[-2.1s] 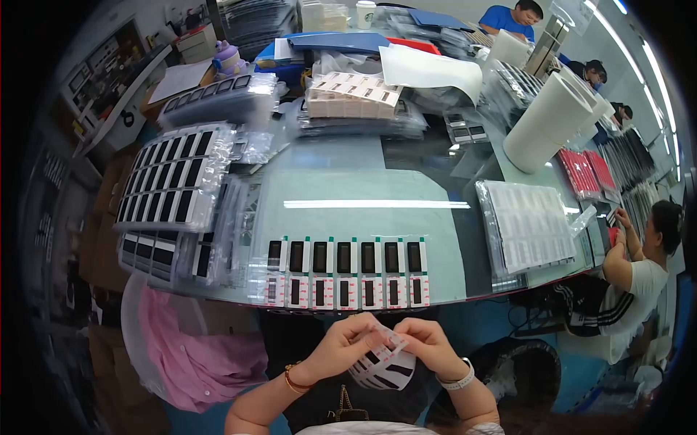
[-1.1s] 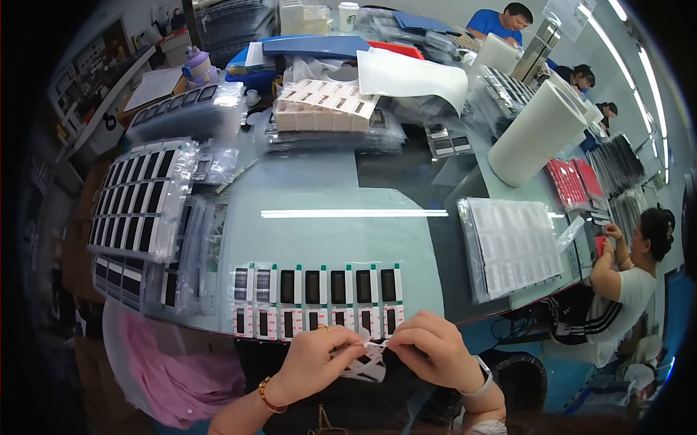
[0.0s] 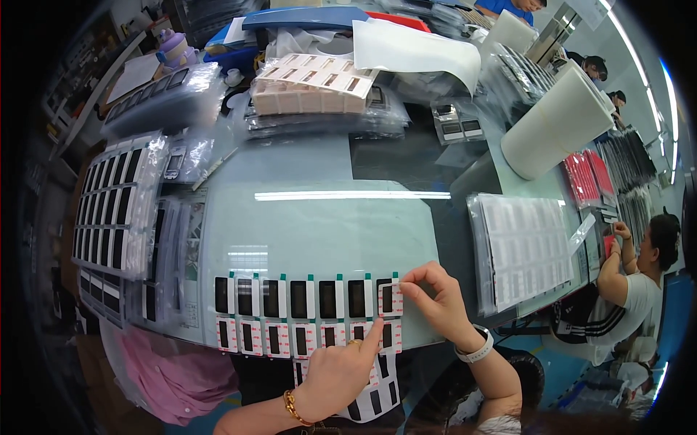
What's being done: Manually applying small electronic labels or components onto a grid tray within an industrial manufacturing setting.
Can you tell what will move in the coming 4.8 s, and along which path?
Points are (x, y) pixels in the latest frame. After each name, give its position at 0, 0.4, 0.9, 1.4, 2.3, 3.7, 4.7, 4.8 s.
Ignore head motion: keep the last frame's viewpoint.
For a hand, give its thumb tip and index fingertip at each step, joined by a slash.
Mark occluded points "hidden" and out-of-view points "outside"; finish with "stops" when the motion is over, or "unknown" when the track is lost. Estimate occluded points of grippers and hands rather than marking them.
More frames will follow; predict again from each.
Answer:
white label backing sheet with cut-outs: (368, 396) (368, 396) (370, 396) (373, 394) (365, 406) (345, 403) (346, 391) (347, 389)
left hand: (370, 353)/(379, 319) (377, 354)/(378, 320) (372, 351)/(380, 316) (376, 350)/(381, 315) (372, 369)/(377, 332) (352, 357)/(345, 354) (350, 343)/(353, 321) (349, 343)/(353, 319)
right hand: (403, 288)/(405, 285) (403, 287)/(405, 284) (402, 289)/(405, 284) (404, 288)/(405, 281) (406, 301)/(399, 282) (379, 281)/(380, 276) (376, 287)/(378, 284) (375, 287)/(378, 285)

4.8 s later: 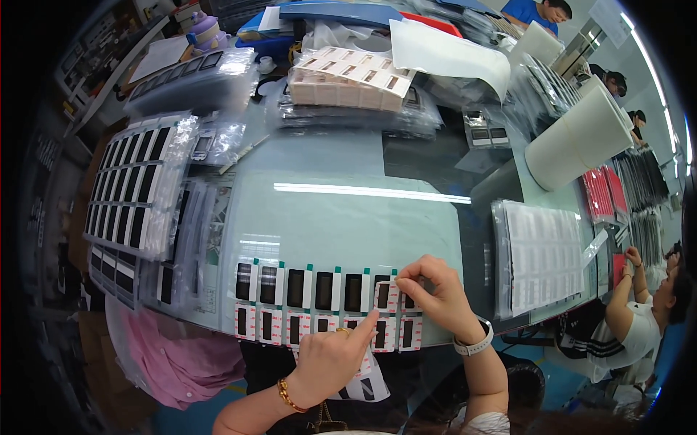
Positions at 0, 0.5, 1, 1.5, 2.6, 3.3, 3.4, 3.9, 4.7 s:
white label backing sheet with cut-outs: (363, 384) (368, 386) (363, 383) (365, 384) (356, 387) (372, 402) (360, 408) (347, 401) (337, 403)
left hand: (369, 337)/(375, 314) (377, 336)/(385, 313) (376, 334)/(379, 307) (373, 333)/(375, 298) (360, 336)/(377, 304) (356, 377)/(358, 361) (352, 384)/(356, 376) (340, 373)/(339, 367) (340, 351)/(340, 352)
right hand: (399, 284)/(402, 282) (401, 283)/(403, 278) (399, 282)/(401, 276) (398, 280)/(402, 275) (418, 314)/(397, 294) (379, 368)/(375, 372) (373, 379)/(368, 380) (393, 307)/(378, 288) (391, 298)/(391, 295)

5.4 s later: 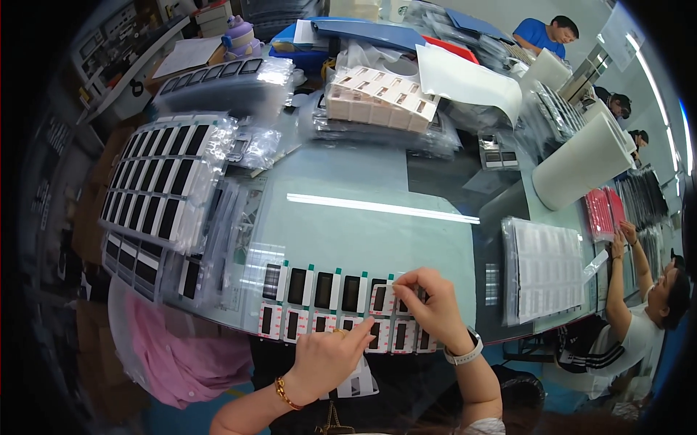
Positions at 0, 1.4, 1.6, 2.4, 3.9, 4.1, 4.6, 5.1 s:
white label backing sheet with cut-outs: hidden (355, 379) (357, 378) (327, 391) (369, 406) (371, 402) (369, 403) (363, 389)
clear tray sheet with two rows of black panels: (350, 313) (350, 313) (350, 313) (349, 313) (392, 314) stops
white and red frame sticker: (381, 298) (379, 295) (380, 296) (419, 299) stops
white and red frame sticker: hidden hidden hidden hidden (364, 391) (371, 387) (399, 296) (394, 297)
right hand: (396, 289)/(399, 284) (393, 286)/(397, 281) (392, 286)/(396, 281) (439, 283)/(442, 268) (383, 378)/(376, 373) (386, 376)/(385, 370) (415, 282)/(417, 279) (407, 281)/(409, 280)

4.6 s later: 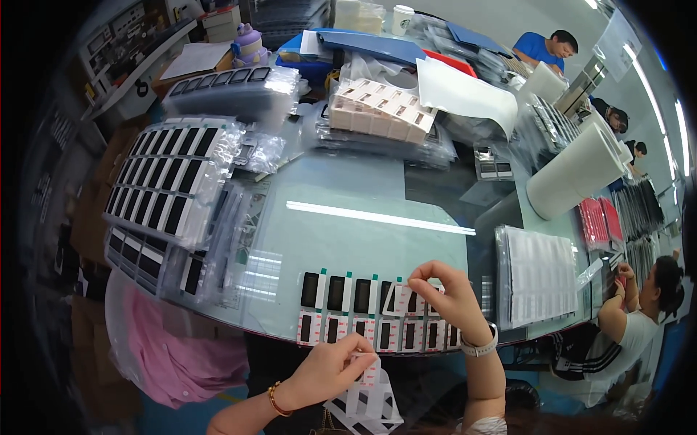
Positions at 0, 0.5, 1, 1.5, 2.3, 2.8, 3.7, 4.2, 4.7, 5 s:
white label backing sheet with cut-outs: (365, 401) (360, 388) (364, 376) (366, 375) (365, 375) (365, 375) (375, 370) (369, 386) (352, 386) (348, 380)
white and red frame sticker: hidden hidden hidden hidden hidden hidden (366, 359) (363, 365) (372, 296) (367, 296)
left hand: (372, 358)/(368, 354) (375, 346)/(381, 331) (373, 343)/(381, 323) (372, 341)/(382, 316) (374, 340)/(383, 310) (375, 338)/(379, 307) (360, 356)/(364, 336) (359, 360)/(360, 358) (341, 347)/(342, 348) (353, 339)/(357, 326)
right hand: (412, 285)/(414, 283) (405, 285)/(407, 284) (403, 286)/(405, 284) (404, 284)/(406, 283) (402, 284)/(405, 280) (415, 284)/(404, 268) (386, 358)/(381, 340) (376, 358)/(374, 351) (391, 283)/(392, 279) (382, 283)/(383, 281)

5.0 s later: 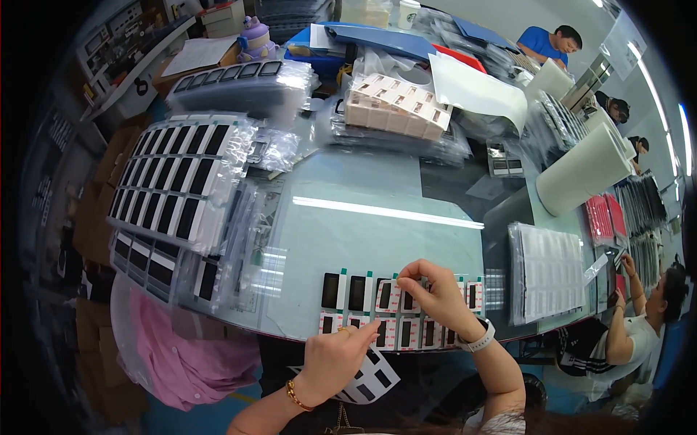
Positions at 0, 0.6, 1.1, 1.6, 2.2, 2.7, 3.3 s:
white label backing sheet with cut-outs: (368, 380) (368, 374) (366, 370) (369, 373) (365, 363) (363, 359) (469, 385)
left hand: (372, 338)/(375, 325) (372, 335)/(376, 318) (370, 333)/(377, 311) (379, 330)/(389, 314) (375, 313)/(378, 293) (370, 305)/(389, 283) (380, 368)/(389, 344)
right hand: (400, 282)/(401, 279) (399, 284)/(400, 281) (398, 284)/(400, 280) (399, 285)/(401, 281) (398, 283)/(399, 276) (418, 321)/(395, 307) (486, 380)/(483, 378)

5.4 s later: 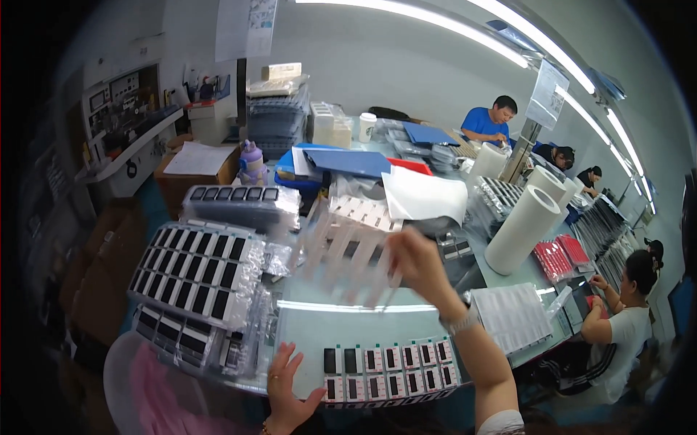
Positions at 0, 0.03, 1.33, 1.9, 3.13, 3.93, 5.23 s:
full sheet of white and red stickers: (346, 256) (341, 290) (343, 429) (330, 421) (328, 409) (332, 409) (334, 401)
white and red frame sticker: hidden hidden (369, 405) (360, 355) stops
left hand: (334, 391)/(311, 357) (332, 393)/(306, 358) (353, 402)/(346, 405) (349, 393)/(343, 395) (351, 389)/(351, 377) (356, 388)/(359, 373) (350, 367)/(347, 350)
right hand: (402, 238)/(396, 237) (389, 269)/(382, 265) (382, 401)/(378, 394) (373, 343)/(374, 340) (367, 348)/(368, 346) (366, 349)/(368, 346) (367, 359)/(367, 334)

